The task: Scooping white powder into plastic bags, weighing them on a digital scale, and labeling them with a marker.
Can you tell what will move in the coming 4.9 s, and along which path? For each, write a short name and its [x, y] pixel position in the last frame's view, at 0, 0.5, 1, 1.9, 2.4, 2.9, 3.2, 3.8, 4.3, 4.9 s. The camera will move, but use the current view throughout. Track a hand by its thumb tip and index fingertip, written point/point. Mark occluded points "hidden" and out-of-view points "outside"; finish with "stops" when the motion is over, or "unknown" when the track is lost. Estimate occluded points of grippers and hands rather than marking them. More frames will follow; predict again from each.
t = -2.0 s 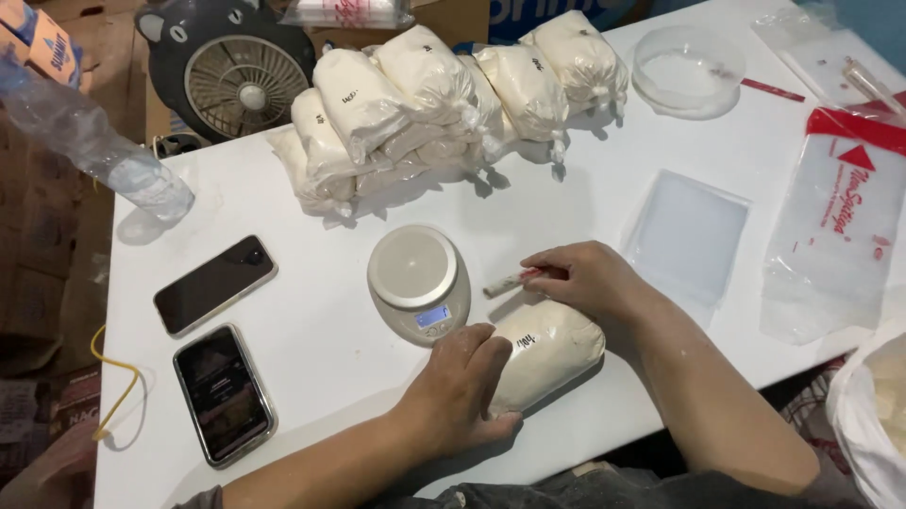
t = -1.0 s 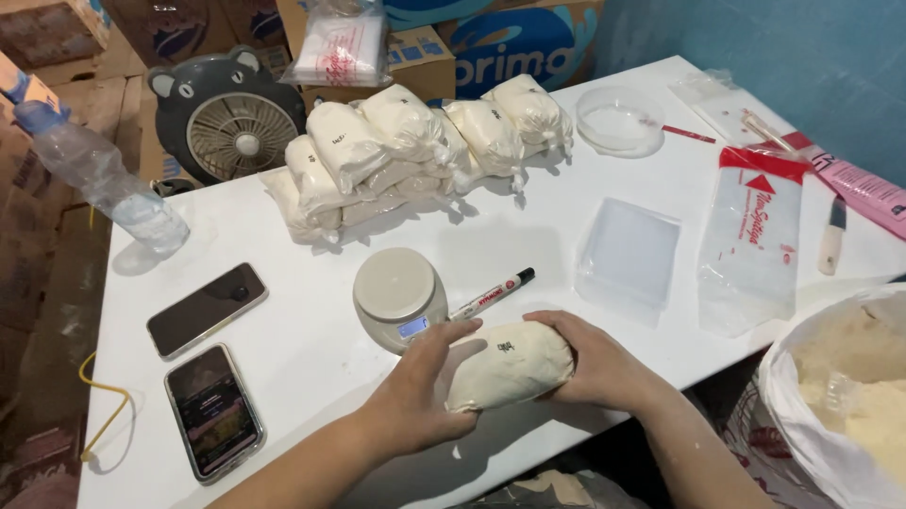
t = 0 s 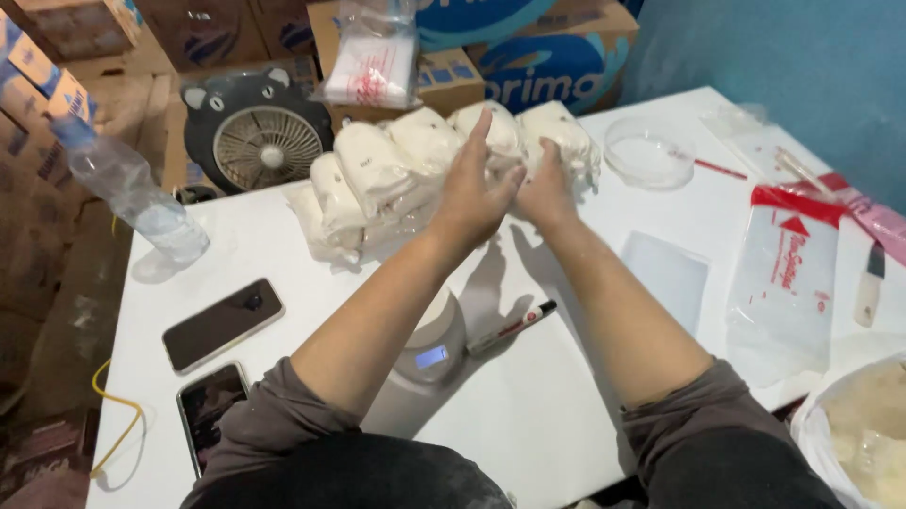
clear plastic bag: [662, 283] [662, 283] [672, 289] [677, 265] [705, 260] [597, 342] [577, 337] [588, 417] [554, 356] [542, 333]
left hand: [520, 170]/[485, 111] [624, 340]/[623, 286] [638, 399]/[637, 347] [632, 396]/[632, 342] [631, 356]/[643, 324] [572, 248]/[585, 235] [545, 222]/[563, 207] [607, 471]/[641, 326] [535, 290]/[566, 241] [514, 231]/[517, 210]
right hand: [514, 176]/[544, 142] [623, 266]/[652, 235] [651, 309]/[648, 306] [714, 235]/[707, 236] [638, 315]/[637, 312] [570, 409]/[565, 407] [556, 421]/[552, 414] [556, 415]/[557, 400] [590, 357]/[585, 351] [595, 363]/[586, 335]

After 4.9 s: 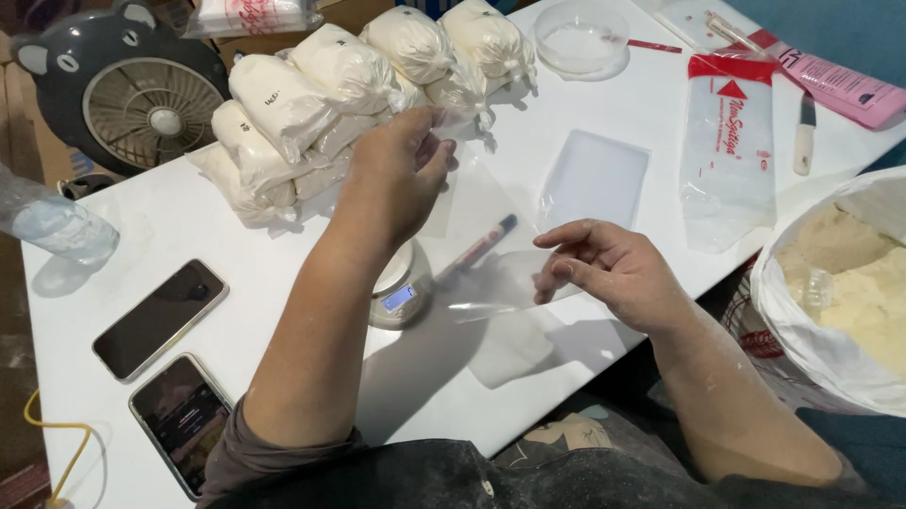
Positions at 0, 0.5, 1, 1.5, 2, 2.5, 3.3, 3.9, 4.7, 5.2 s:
clear plastic bag: [484, 240] [479, 249] [476, 263] [479, 270] [452, 248] [493, 167] [478, 189] [477, 210] [527, 266] [549, 311]
left hand: [445, 146]/[444, 123] [482, 153]/[486, 173] [459, 188]/[444, 161] [440, 210]/[430, 206] [448, 183]/[451, 186] [432, 168]/[447, 149] [457, 189]/[464, 175] [458, 183]/[455, 188] [490, 240]/[475, 224] [581, 361]/[596, 300]
right hand: [555, 268]/[542, 243] [490, 231]/[487, 226] [444, 228]/[447, 221] [442, 223]/[470, 236] [455, 210]/[474, 227] [495, 159]/[490, 159] [485, 174]/[485, 183] [458, 197]/[477, 196] [560, 278]/[556, 237] [546, 273]/[530, 246]

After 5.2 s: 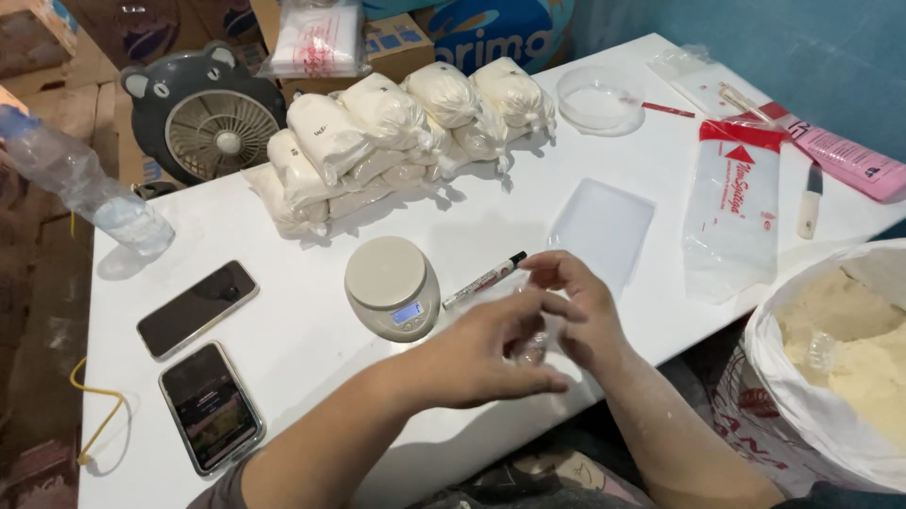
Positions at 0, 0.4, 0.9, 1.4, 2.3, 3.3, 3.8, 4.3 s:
clear plastic bag: [535, 328] [482, 304] [506, 289] [537, 289] [555, 291] [536, 294] [488, 284] [516, 288]
left hand: [554, 369]/[574, 319] [465, 266]/[472, 236] [557, 350]/[580, 326] [467, 270]/[476, 219] [526, 339]/[550, 272] [522, 350]/[552, 286] [455, 267]/[460, 208] [473, 295]/[502, 237]
right hand: [538, 296]/[526, 271] [457, 369]/[446, 360] [535, 279]/[530, 253] [492, 359]/[474, 338] [561, 282]/[561, 265] [549, 283]/[544, 256] [509, 320]/[517, 284] [550, 293]/[539, 254]

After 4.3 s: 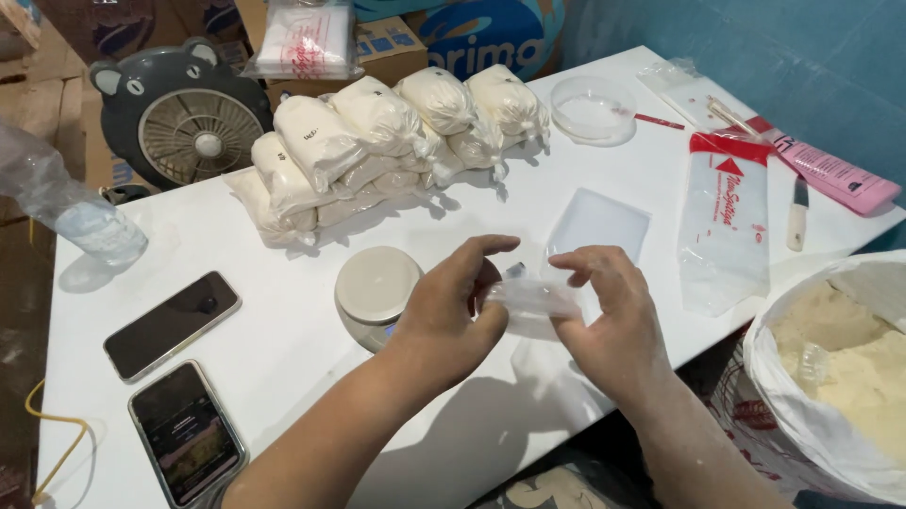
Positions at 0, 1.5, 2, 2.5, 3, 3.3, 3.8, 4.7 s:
clear plastic bag: [532, 303] [522, 287] [541, 312] [886, 327] [858, 370] [860, 369] [852, 374] [840, 349]
clear plastic scoop: [813, 365] [813, 365] [813, 365] hidden hidden hidden hidden outside
left hand: [489, 310]/[519, 249] [542, 365]/[545, 365] [518, 305]/[518, 289] [869, 266]/[839, 283] [853, 349]/[847, 337] [856, 370]/[849, 337] [836, 355]/[823, 349] [837, 322]/[827, 314]
right hand: [565, 307]/[556, 267] [492, 338]/[469, 276] [549, 354]/[541, 341] [849, 396]/[884, 351] [863, 386]/[879, 355] [773, 358]/[794, 333] [833, 395]/[855, 364] outside

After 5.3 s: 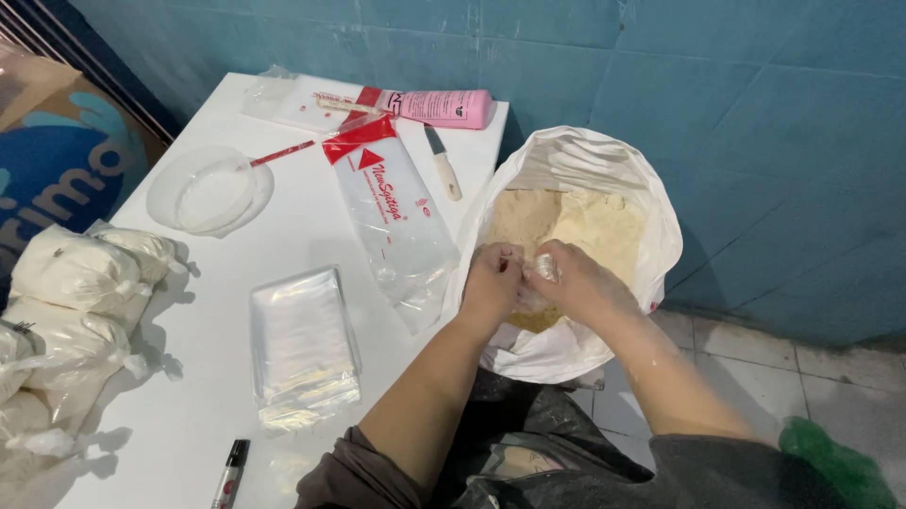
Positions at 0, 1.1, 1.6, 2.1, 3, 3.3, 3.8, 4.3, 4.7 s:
clear plastic bag: [529, 291] [510, 255] [519, 265] [522, 273] [518, 268] [516, 262] [524, 280] [528, 290] [530, 288]
clear plastic scoop: [545, 267] hidden [563, 252] [514, 252] [541, 277] [550, 285] [533, 246] [549, 200] [538, 231]
left hand: [518, 257]/[516, 252] [492, 247]/[497, 244] [499, 250]/[505, 252] [517, 261]/[517, 256] [503, 251]/[503, 250] [500, 244]/[503, 242] [515, 254]/[514, 253] [519, 266]/[515, 267] [525, 277]/[523, 272]
right hand: [530, 274]/[544, 256] [524, 279]/[528, 277] [602, 213]/[593, 225] [516, 251]/[533, 237] [537, 288]/[548, 283] [561, 250]/[559, 255] [546, 224]/[555, 227] [560, 196]/[581, 178] [540, 223]/[559, 221]

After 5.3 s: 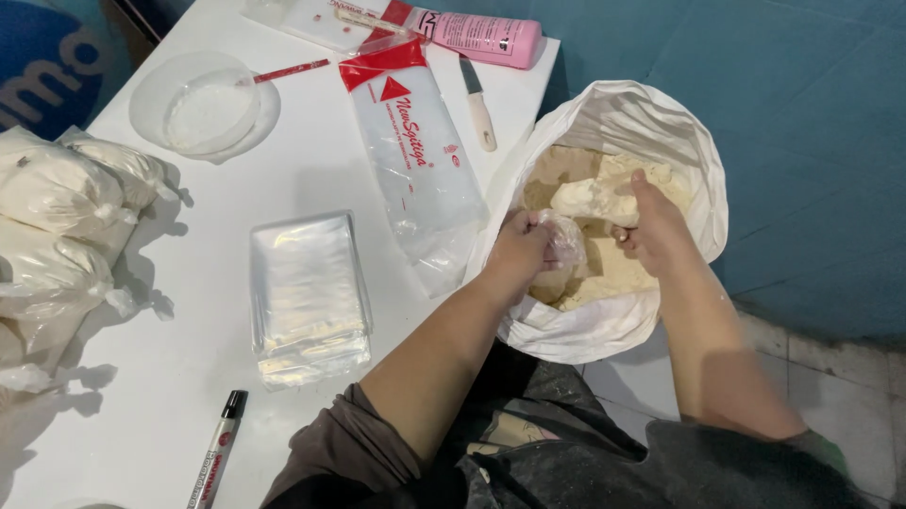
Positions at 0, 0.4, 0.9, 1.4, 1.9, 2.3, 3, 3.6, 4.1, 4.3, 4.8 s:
clear plastic scoop: [595, 201] [588, 232] [622, 175] [566, 203] [607, 223] [592, 228] [552, 198] [602, 230] [611, 215] [598, 173] [552, 202]
left hand: [549, 226]/[552, 227] [554, 231]/[554, 231] [563, 241]/[558, 244] [558, 247]/[557, 251] [551, 234]/[555, 235] [563, 241]/[561, 240] [563, 249]/[565, 258] [549, 230]/[555, 234] [558, 241]/[560, 246] stops
right hand: [641, 173]/[622, 194] [597, 204]/[600, 217] [615, 164]/[633, 156] [571, 192]/[574, 190] [639, 194]/[634, 198] [586, 223]/[596, 207] [560, 189]/[565, 183] [628, 199]/[625, 201] [613, 198]/[630, 187] [610, 152]/[627, 147] [566, 187]/[565, 187]

